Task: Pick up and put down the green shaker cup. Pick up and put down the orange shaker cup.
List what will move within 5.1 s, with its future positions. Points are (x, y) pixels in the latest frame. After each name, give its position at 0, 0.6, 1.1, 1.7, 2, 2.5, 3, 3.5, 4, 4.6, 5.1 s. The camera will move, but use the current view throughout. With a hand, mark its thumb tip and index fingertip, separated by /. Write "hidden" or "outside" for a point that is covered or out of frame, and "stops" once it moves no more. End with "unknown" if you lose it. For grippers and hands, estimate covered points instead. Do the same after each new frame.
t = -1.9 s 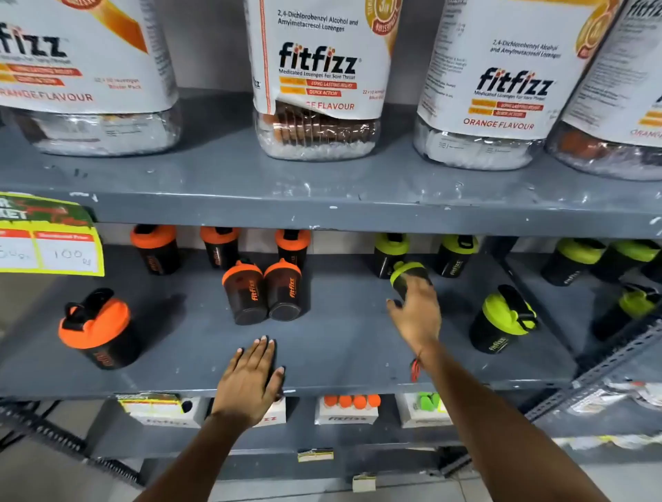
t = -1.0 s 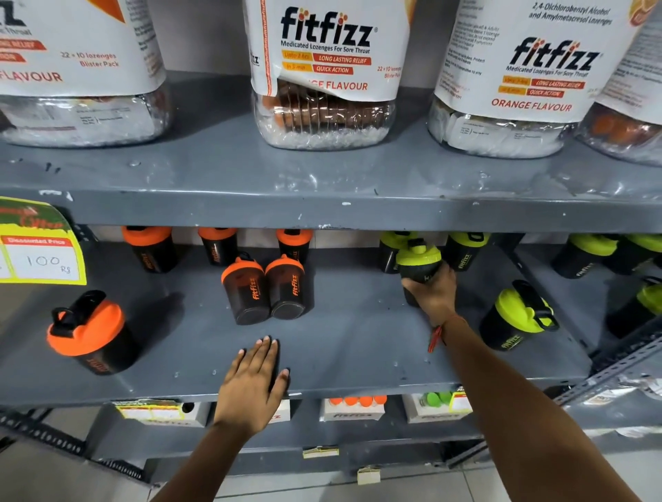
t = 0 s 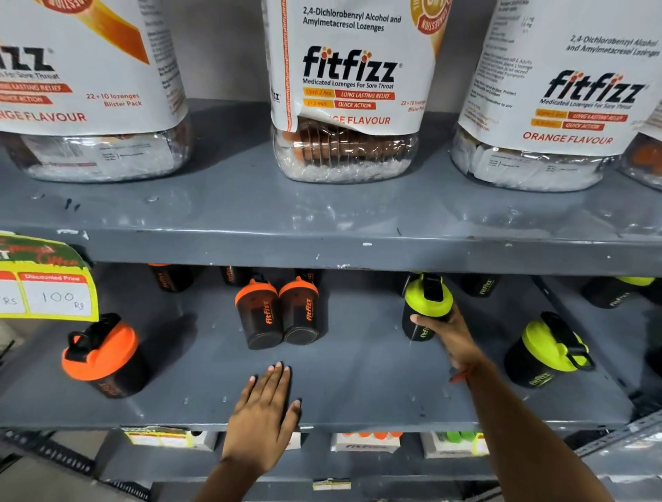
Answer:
black shaker cup with green lid: (426, 307) (427, 356) (437, 340) (439, 347) stops
black shaker cup with orange lid: (300, 311) (300, 311) (300, 311) (300, 311) (300, 311) (300, 311) (301, 308) (304, 307) (324, 285) (346, 296) (351, 303)
left hand: (295, 402)/(286, 373) (293, 402)/(283, 374) (294, 405)/(283, 376) (294, 403)/(283, 372) (295, 404)/(283, 373) (253, 386)/(230, 355) (225, 372)/(201, 345) stops
right hand: (408, 322)/(422, 295) (413, 355)/(413, 340) (423, 352)/(440, 323) (424, 372)/(440, 335) (428, 375)/(467, 324) (346, 304)/(369, 275) (278, 310)/(301, 308) (287, 323)/(308, 319) (309, 312)/(343, 295) (327, 318)/(364, 307) (325, 326)/(368, 306)

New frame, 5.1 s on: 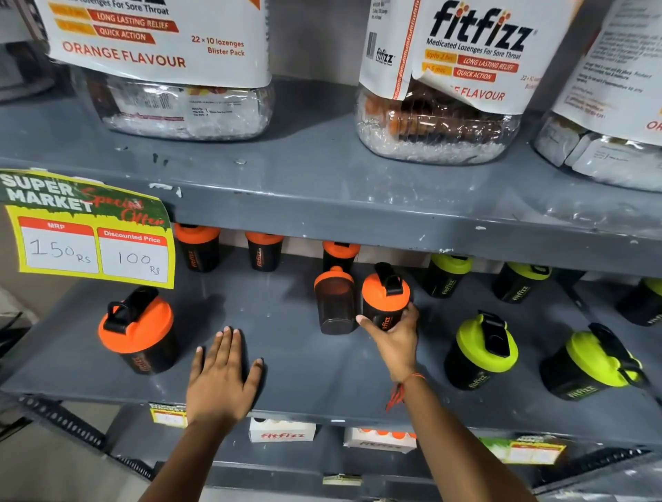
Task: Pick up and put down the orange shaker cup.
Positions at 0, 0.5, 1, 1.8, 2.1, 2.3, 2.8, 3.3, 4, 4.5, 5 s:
black shaker cup with orange lid: (385, 298) (383, 298) (381, 306) (357, 321) (303, 317) (273, 321) (250, 325) stops
black shaker cup with orange lid: (335, 301) (335, 301) (335, 301) (335, 301) (335, 301) (335, 301) (335, 301) (335, 301) (336, 299) (336, 286) (348, 285)
left hand: (257, 359)/(230, 330) (258, 358)/(231, 329) (257, 360)/(232, 330) (254, 376)/(231, 340) (246, 381)/(216, 345) (246, 382)/(212, 343) (249, 379)/(213, 344) (248, 381)/(210, 345) (251, 376)/(213, 337) stops
right hand: (358, 319)/(401, 303) (372, 320)/(376, 287) (366, 317)/(375, 298) (341, 329)/(355, 309) (278, 332)/(306, 296) (247, 339)/(281, 303) (223, 350)/(264, 320) (239, 356)/(290, 303) (313, 303)/(352, 297) (318, 299)/(344, 291) (325, 307)/(365, 293)

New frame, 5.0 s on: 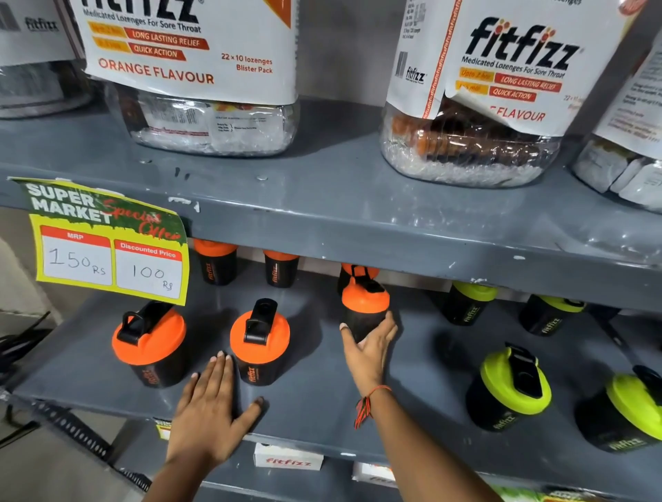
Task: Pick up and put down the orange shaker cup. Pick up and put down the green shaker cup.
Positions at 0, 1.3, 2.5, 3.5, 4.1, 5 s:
black shaker cup with orange lid: (365, 307) (377, 325) (360, 362) (358, 365) (354, 365) (354, 377)
left hand: (261, 397)/(225, 354) (260, 396)/(225, 354) (261, 397)/(225, 354) (272, 390)/(229, 342) (282, 376)/(248, 355) outside/(360, 456)
right hand: (340, 329)/(381, 315) (376, 344)/(359, 331) (354, 385)/(352, 348) (350, 412)/(360, 363) (335, 405)/(349, 363) (468, 458)/(487, 446)

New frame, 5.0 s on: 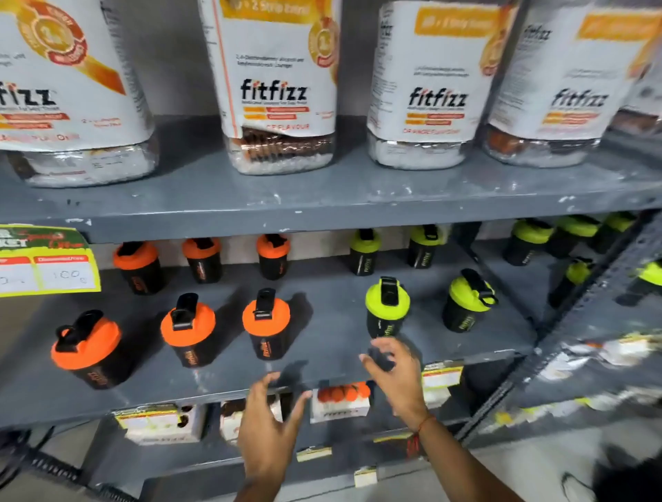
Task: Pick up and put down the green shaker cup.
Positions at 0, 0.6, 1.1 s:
left hand: (309, 397)/(280, 377) (408, 342)/(374, 315) (410, 330)/(378, 323)
right hand: (362, 359)/(371, 346) (454, 335)/(473, 307) (454, 330)/(465, 317)

